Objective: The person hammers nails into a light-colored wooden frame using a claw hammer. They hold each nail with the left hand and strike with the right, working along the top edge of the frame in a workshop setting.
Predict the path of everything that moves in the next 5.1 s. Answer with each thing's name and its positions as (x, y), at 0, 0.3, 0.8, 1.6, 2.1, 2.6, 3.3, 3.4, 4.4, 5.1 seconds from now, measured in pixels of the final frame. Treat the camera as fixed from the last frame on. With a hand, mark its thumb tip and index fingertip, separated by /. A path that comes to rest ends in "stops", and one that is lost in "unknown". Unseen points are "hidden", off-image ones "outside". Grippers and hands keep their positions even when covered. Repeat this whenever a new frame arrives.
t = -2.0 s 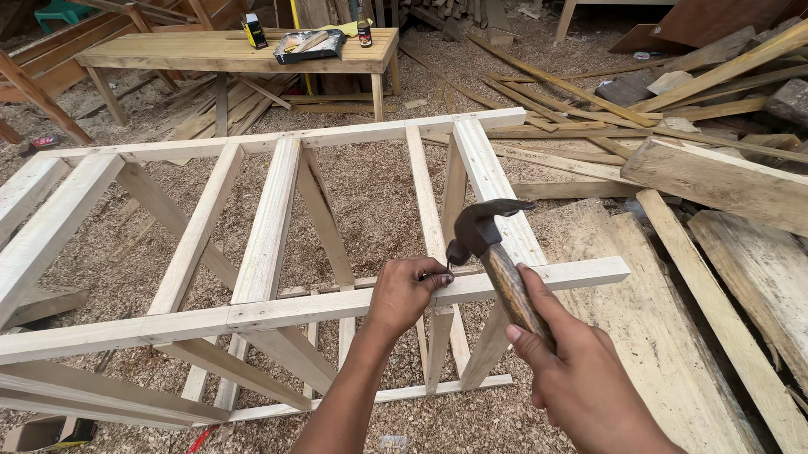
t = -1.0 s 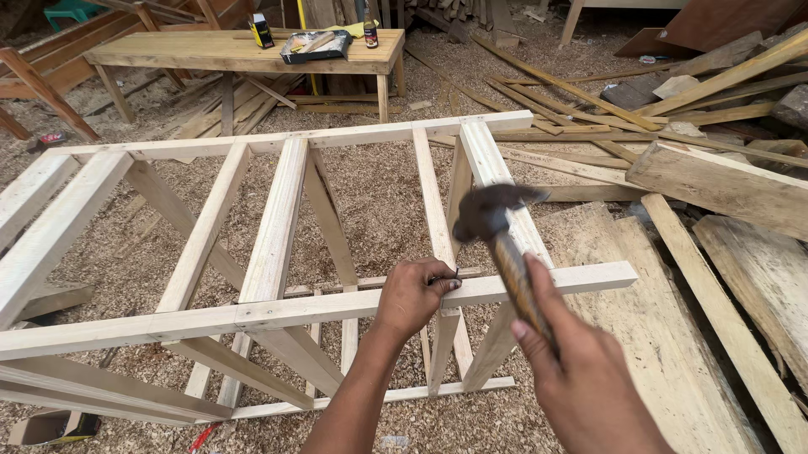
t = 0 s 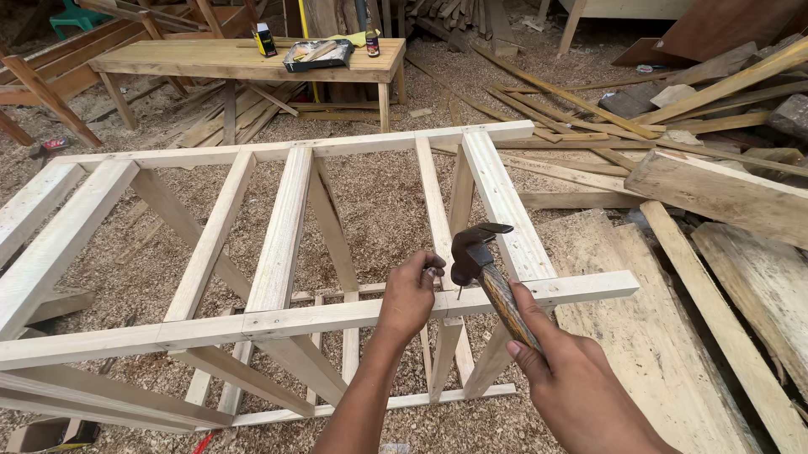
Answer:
claw hammer with wooden handle: (494, 282) (498, 285) (508, 298) (509, 281) (515, 274) (505, 299) (530, 248) (567, 216) (522, 279) (554, 244)
small bunch of nails: (432, 271) (433, 271) (440, 276) (442, 282) stops
right hand: (517, 352)/(519, 302) (519, 354)/(525, 300) (515, 360)/(522, 289) (518, 341)/(523, 270) (531, 350)/(535, 292) (522, 371)/(528, 315) (558, 352)/(572, 277) (567, 328)/(594, 251) (539, 361)/(554, 303) (559, 340)/(587, 276)

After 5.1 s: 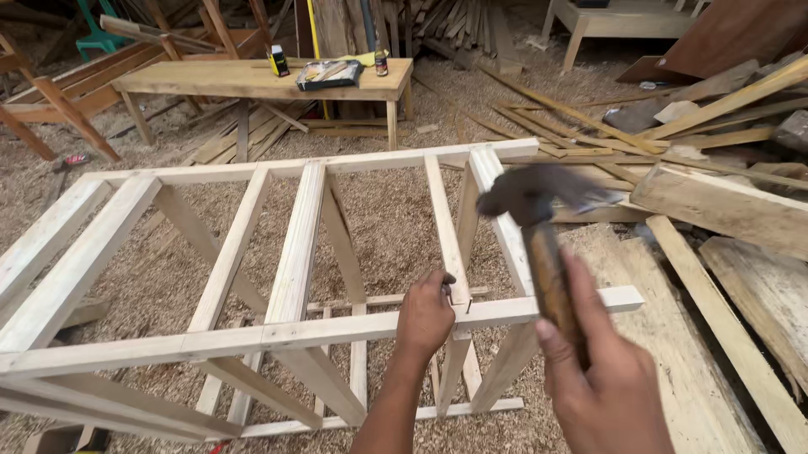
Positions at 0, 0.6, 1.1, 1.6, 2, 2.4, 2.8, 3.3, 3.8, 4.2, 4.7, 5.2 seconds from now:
claw hammer with wooden handle: (544, 252) (558, 237) (539, 261) (529, 276) (498, 311) (504, 313) (557, 245) (539, 254) (532, 276) (498, 316) (503, 312) (530, 294)
right hand: (549, 342)/(575, 282) (557, 332)/(592, 263) (543, 346)/(566, 281) (538, 352)/(557, 293) (503, 371)/(509, 308) (507, 353)/(517, 287) (553, 337)/(589, 274) (547, 336)/(572, 268) (547, 356)/(560, 298) (506, 363)/(513, 307) (513, 341)/(523, 282) (513, 341)/(533, 279)

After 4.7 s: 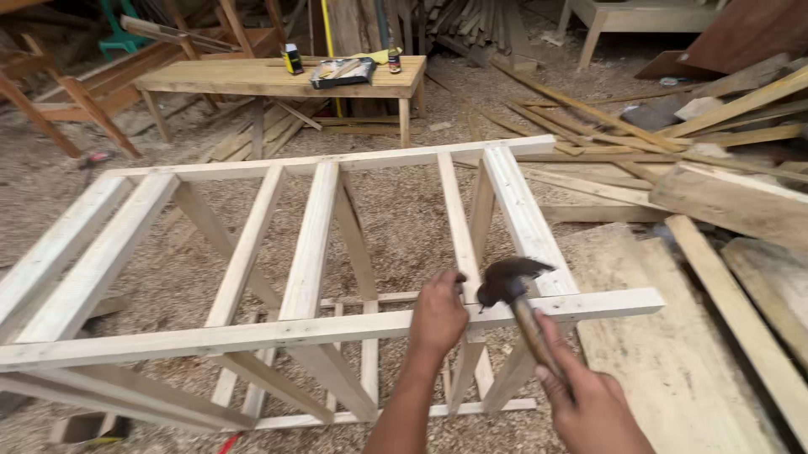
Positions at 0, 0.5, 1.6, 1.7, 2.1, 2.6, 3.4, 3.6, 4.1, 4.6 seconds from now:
claw hammer with wooden handle: (525, 318) (555, 300) (541, 326) (533, 323) (475, 309) (371, 318) (354, 327) (351, 331) (349, 331) (341, 331)
steel nail: hidden hidden hidden hidden hidden (250, 324) (241, 326) (238, 326) (218, 316) (220, 320)
small bunch of nails: hidden hidden (473, 285) (455, 287) (375, 297) (283, 319) hidden hidden hidden hidden
left hand: (451, 291)/(461, 276) (450, 286)/(457, 277) (470, 285)/(477, 281) (473, 280)/(479, 272) (378, 288)/(375, 266) (270, 297)/(275, 293) (268, 325)/(277, 315) (271, 321)/(287, 310) (263, 309)/(270, 303) (268, 315)/(273, 315)
right hand: (536, 349)/(548, 287) (536, 349)/(560, 284) (547, 382)/(563, 333) (540, 378)/(556, 328) (480, 361)/(489, 308) (376, 360)/(385, 309) (363, 371)/(368, 320) (359, 377)/(365, 323) (355, 379)/(365, 326) (352, 389)/(361, 330)

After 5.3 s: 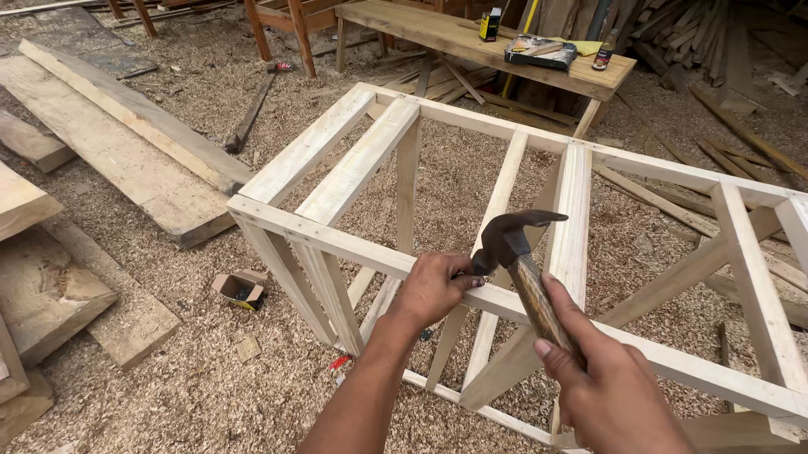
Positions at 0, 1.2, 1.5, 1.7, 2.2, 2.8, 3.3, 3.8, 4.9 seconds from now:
claw hammer with wooden handle: (530, 285) (524, 280) (584, 217) (526, 277) (534, 279) (545, 286) (521, 309) (505, 305) (485, 304)
left hand: (476, 281)/(479, 272) (439, 258)/(451, 250) (439, 257)/(447, 251) (440, 259)/(447, 256) (442, 261)/(446, 257) (437, 269)/(436, 267) (432, 264)/(435, 264) (429, 266)/(429, 267) (420, 262)/(421, 259)
right hand: (541, 346)/(550, 287) (538, 343)/(545, 286) (575, 306)/(610, 229) (532, 339)/(544, 275) (538, 307)/(552, 236) (542, 342)/(561, 271) (533, 354)/(545, 287) (517, 335)/(540, 270) (486, 353)/(503, 301)

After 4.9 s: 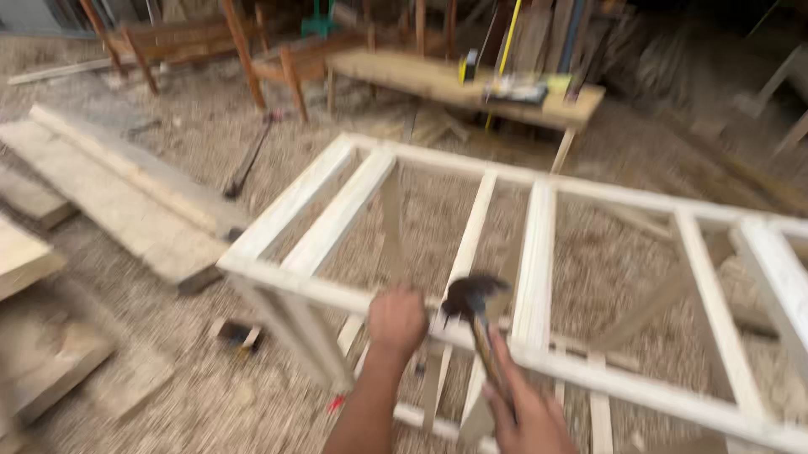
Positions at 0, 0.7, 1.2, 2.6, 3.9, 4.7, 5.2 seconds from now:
claw hammer with wooden handle: (484, 338) outside outside outside outside outside outside
left hand: (417, 298)/(417, 295) (479, 278)/(480, 275) (654, 364)/(650, 352) (656, 411)/(626, 357) (657, 408)/(622, 361) (656, 410)/(624, 376) (647, 408)/(618, 377)
right hand: (488, 389)/(501, 334) outside outside outside outside outside outside

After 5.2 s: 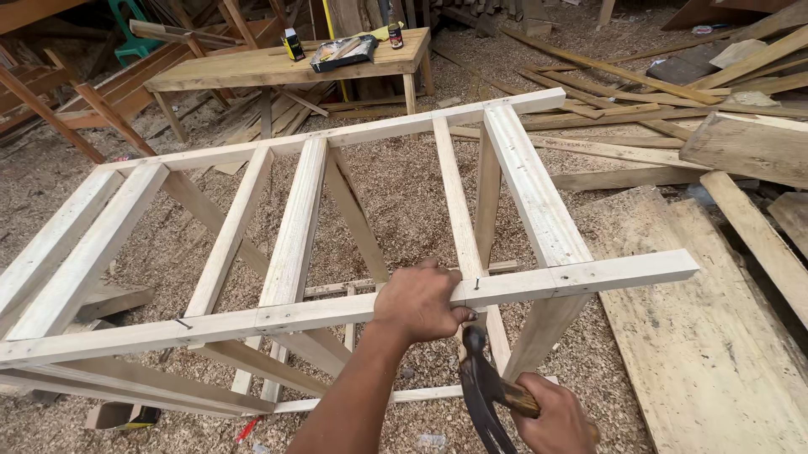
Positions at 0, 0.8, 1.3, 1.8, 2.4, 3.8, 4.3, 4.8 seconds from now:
claw hammer with wooden handle: (510, 395) (518, 384) (514, 383) (509, 387) (502, 375) (497, 384) (489, 377) (490, 391)
left hand: (469, 318)/(445, 299) (474, 305)/(443, 286) (475, 303)/(441, 290) (474, 304)/(441, 286) (473, 304)/(443, 284) (448, 304)/(450, 292) (446, 303)/(448, 297) (436, 305)/(452, 297)
right hand: (520, 401)/(520, 402) (537, 402)/(519, 388) (513, 402)/(508, 388) (494, 389)/(501, 383) (501, 388)/(503, 376) (493, 384)/(492, 377) (489, 386)/(490, 379) (479, 386)/(482, 385)

